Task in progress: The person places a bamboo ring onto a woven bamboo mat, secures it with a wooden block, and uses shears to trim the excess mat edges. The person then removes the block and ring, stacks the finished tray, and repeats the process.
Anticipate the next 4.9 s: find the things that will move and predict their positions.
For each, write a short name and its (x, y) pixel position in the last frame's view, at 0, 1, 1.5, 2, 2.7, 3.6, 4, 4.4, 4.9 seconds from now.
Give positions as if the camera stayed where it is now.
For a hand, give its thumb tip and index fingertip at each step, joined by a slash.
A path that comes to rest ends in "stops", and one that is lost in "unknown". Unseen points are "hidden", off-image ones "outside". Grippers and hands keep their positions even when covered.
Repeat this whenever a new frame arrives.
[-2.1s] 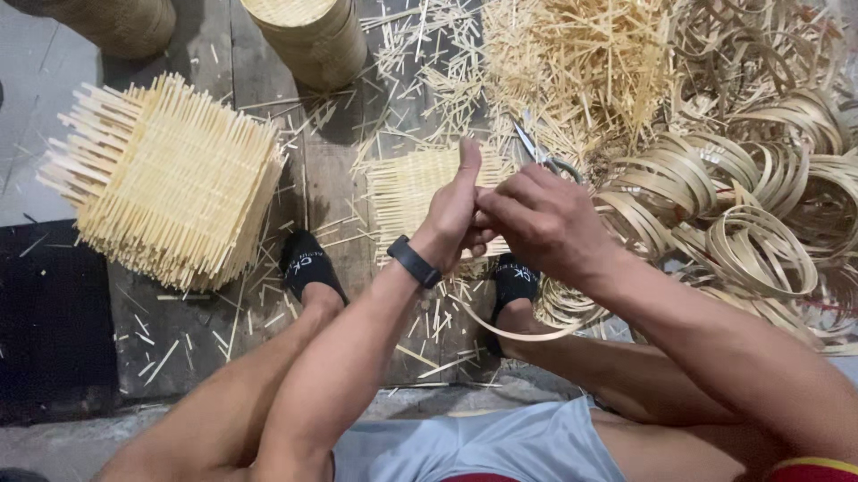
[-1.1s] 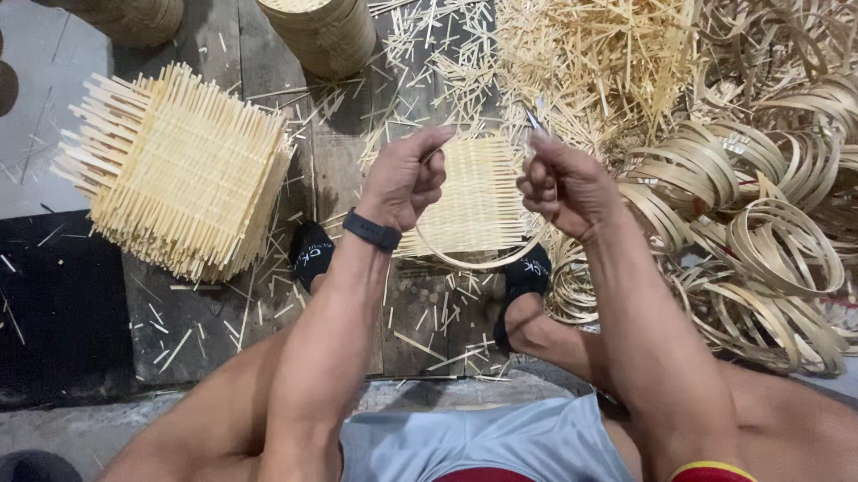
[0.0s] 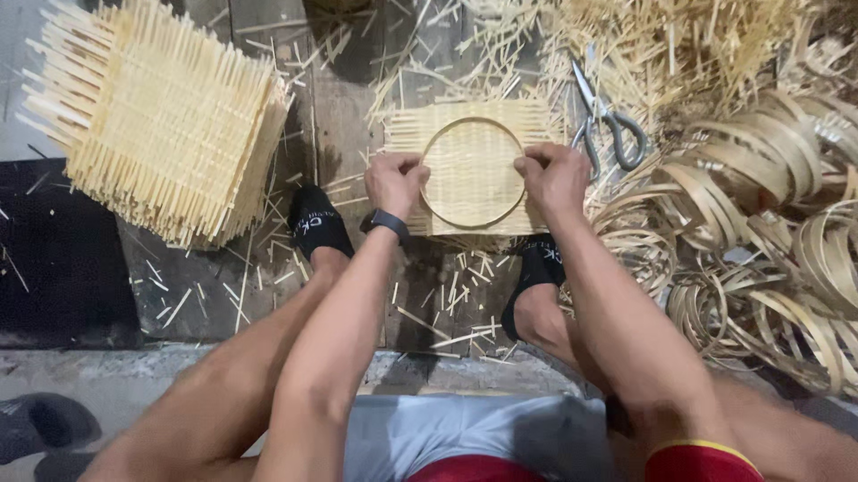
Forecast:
woven bamboo mat: (469, 167) (469, 167) (469, 167) (542, 140) (495, 175) (456, 187) (456, 187) (457, 169) (448, 172)
round wooden block with square handle: hidden hidden hidden hidden hidden (465, 164) (451, 177) (458, 164) (454, 171)
metal shears: (599, 112) (599, 112) (599, 112) (599, 112) (599, 112) (599, 112) (570, 135) (568, 148) (523, 188)
left hand: (423, 171)/(417, 161) (426, 178)/(414, 170) (431, 169)/(420, 166) (475, 128)/(475, 119) (465, 124)/(463, 121) (457, 202)/(457, 208) (473, 191)/(423, 159) (476, 188)/(446, 131) (459, 205)/(454, 145)
right hand: (520, 161)/(530, 149) (522, 164)/(529, 158) (523, 167)/(527, 160) (460, 226)/(457, 177) (488, 125)/(492, 116) (639, 163)/(654, 150) (552, 181)/(592, 156) (547, 185)/(552, 180) (503, 210)/(508, 226)

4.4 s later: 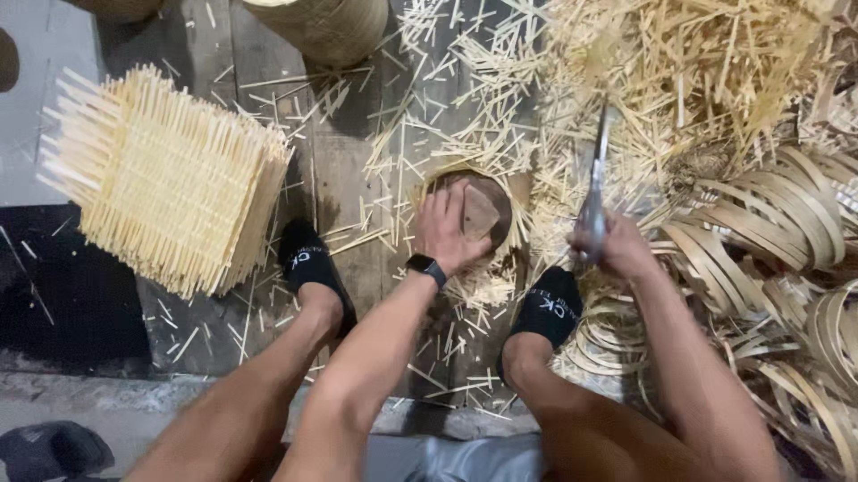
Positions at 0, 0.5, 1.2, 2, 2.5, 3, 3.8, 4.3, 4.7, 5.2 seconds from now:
metal shears: (595, 194) (537, 245) (557, 212) (553, 211) (550, 205) (534, 201) (531, 199) (529, 200) (531, 202) (535, 207)
left hand: (490, 235)/(460, 178) (473, 249)/(468, 192) (498, 238)/(469, 188) (497, 248)/(486, 196) (501, 231)/(447, 182) (491, 238)/(445, 191) (501, 240)/(485, 195) (490, 261)/(502, 217) (500, 243)/(462, 187) (492, 268)/(495, 205)
right hand: (569, 233)/(577, 226) (516, 264)/(522, 279) (568, 222)/(592, 223) (563, 228)/(592, 220) (564, 223)/(586, 206) (549, 222)/(583, 200) (548, 226)/(583, 215) (545, 228)/(573, 201) (545, 232)/(576, 208) (558, 233)/(585, 211)

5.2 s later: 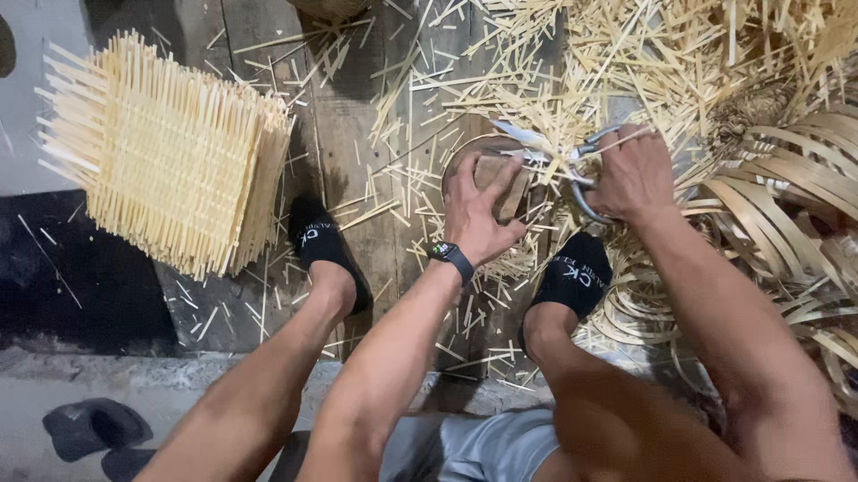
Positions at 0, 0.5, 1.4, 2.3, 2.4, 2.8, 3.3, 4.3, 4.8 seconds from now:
bamboo ring: (491, 182) (494, 187) (504, 193) (496, 185) (499, 180) (504, 177) (462, 175) outside outside
woven bamboo mat: hidden hidden hidden hidden hidden hidden (462, 175) outside outside
round wooden block with square handle: (492, 181) (496, 186) (509, 181) (509, 181) (509, 181) (520, 189) (592, 187) (578, 200) (574, 192)
metal shears: (563, 158) (639, 131) (643, 103) stops
left hand: (515, 228)/(519, 158) (493, 181)/(471, 132) (455, 152)/(453, 135) (471, 215)/(476, 220) (471, 213)/(476, 218) (483, 197)/(476, 175) (413, 136)/(420, 148) outside outside
right hand: (587, 186)/(619, 160) (612, 150)/(655, 154) (548, 200)/(552, 209) (539, 208)/(544, 211) (538, 207)/(544, 210) (522, 211)/(542, 177) (624, 194)/(590, 177) (610, 205)/(580, 189) (603, 198)/(580, 178)

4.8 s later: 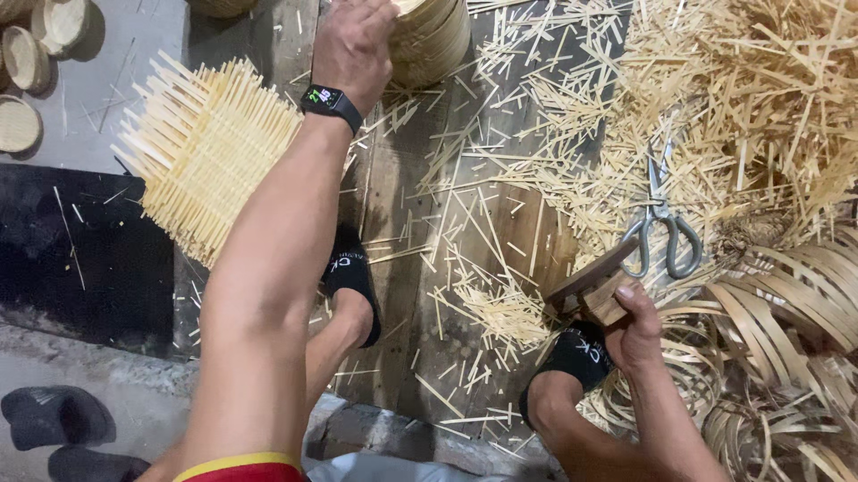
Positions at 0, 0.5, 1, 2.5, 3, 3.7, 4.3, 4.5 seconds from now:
bamboo ring: (405, 7) (410, 4) outside stops
woven bamboo mat: (405, 4) (410, 2) outside stops
round wooden block with square handle: (599, 280) (600, 278) (567, 259) (519, 244) hidden hidden hidden hidden
woven bamboo mat: (214, 154) (214, 154) (214, 154) (73, 135) (543, 252) (547, 244) (552, 233) (556, 230)
left hand: (381, 20)/(395, 11) (384, 27)/(398, 22) (515, 215)/(493, 193) (183, 214)/(137, 186) (516, 318)/(526, 298) (515, 242)/(514, 192) (514, 275)/(554, 246) (515, 283)/(557, 243)
right hand: (624, 290)/(603, 270) (627, 289)/(602, 271) (597, 273)/(569, 244) (587, 270)/(570, 271) (579, 267)/(586, 255) (580, 261)/(588, 251) (743, 295)/(760, 292) outside

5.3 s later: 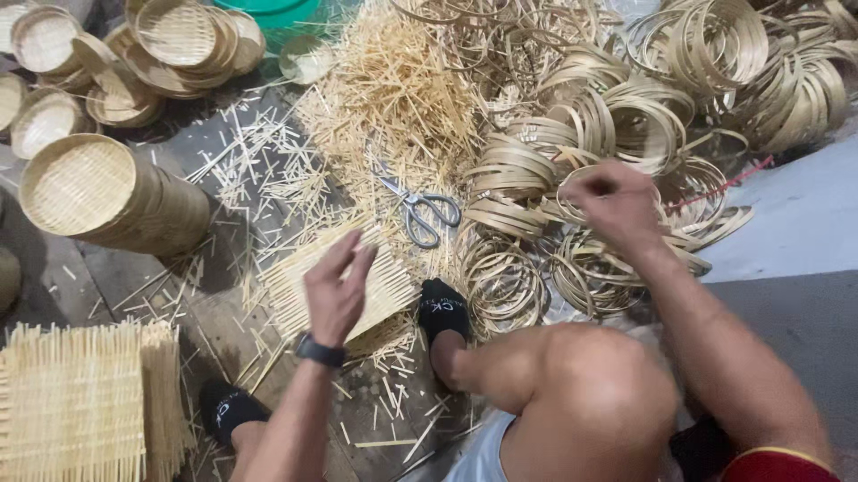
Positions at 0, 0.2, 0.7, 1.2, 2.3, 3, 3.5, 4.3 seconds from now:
bamboo ring: (610, 208) (442, 190) (401, 361) (398, 361) (295, 282) (322, 290) (347, 298) (354, 298)
left hand: (376, 248)/(363, 226) (358, 229)/(380, 213) (296, 283)/(340, 317) (271, 279)/(318, 321) (194, 288)/(228, 289) (262, 301)/(271, 295) (306, 320)/(302, 316) (321, 323)/(309, 319)
right hand: (563, 188)/(570, 185) (437, 295)/(440, 278) (341, 319)/(343, 305) (330, 330)/(327, 314) (352, 223)/(347, 250) (361, 256)/(364, 253) (379, 273)/(382, 262) (379, 272)/(382, 263)

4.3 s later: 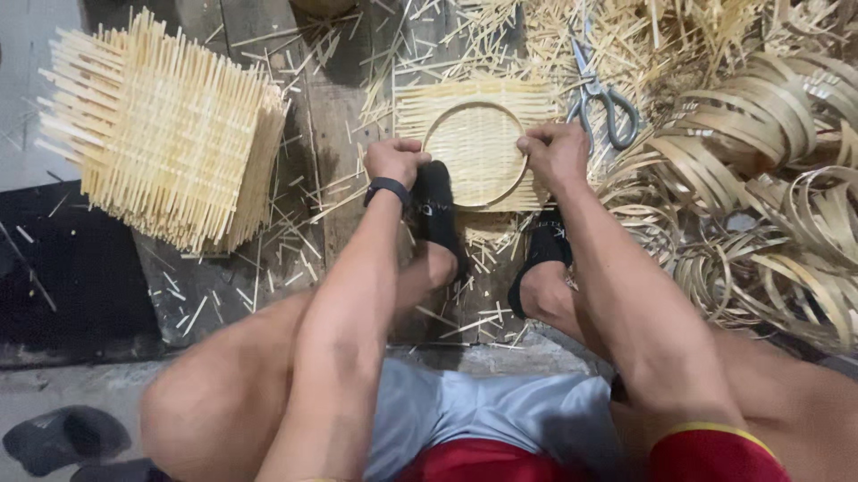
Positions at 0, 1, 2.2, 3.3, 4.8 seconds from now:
round wooden block with square handle: hidden hidden hidden (460, 148) (484, 147)
metal shears: (594, 88) (594, 88) (594, 88) (594, 88) (537, 136)
woven bamboo mat: (475, 145) (471, 103) (474, 135) (490, 133) (492, 118)
left hand: (425, 160)/(415, 149) (468, 93)/(468, 86) (476, 98)/(470, 102) (490, 163)/(440, 123) (494, 182)/(472, 122)
right hand: (521, 141)/(529, 134) (438, 184)/(444, 134) (492, 84)/(497, 115) (594, 211)/(602, 201) (544, 164)/(577, 139)

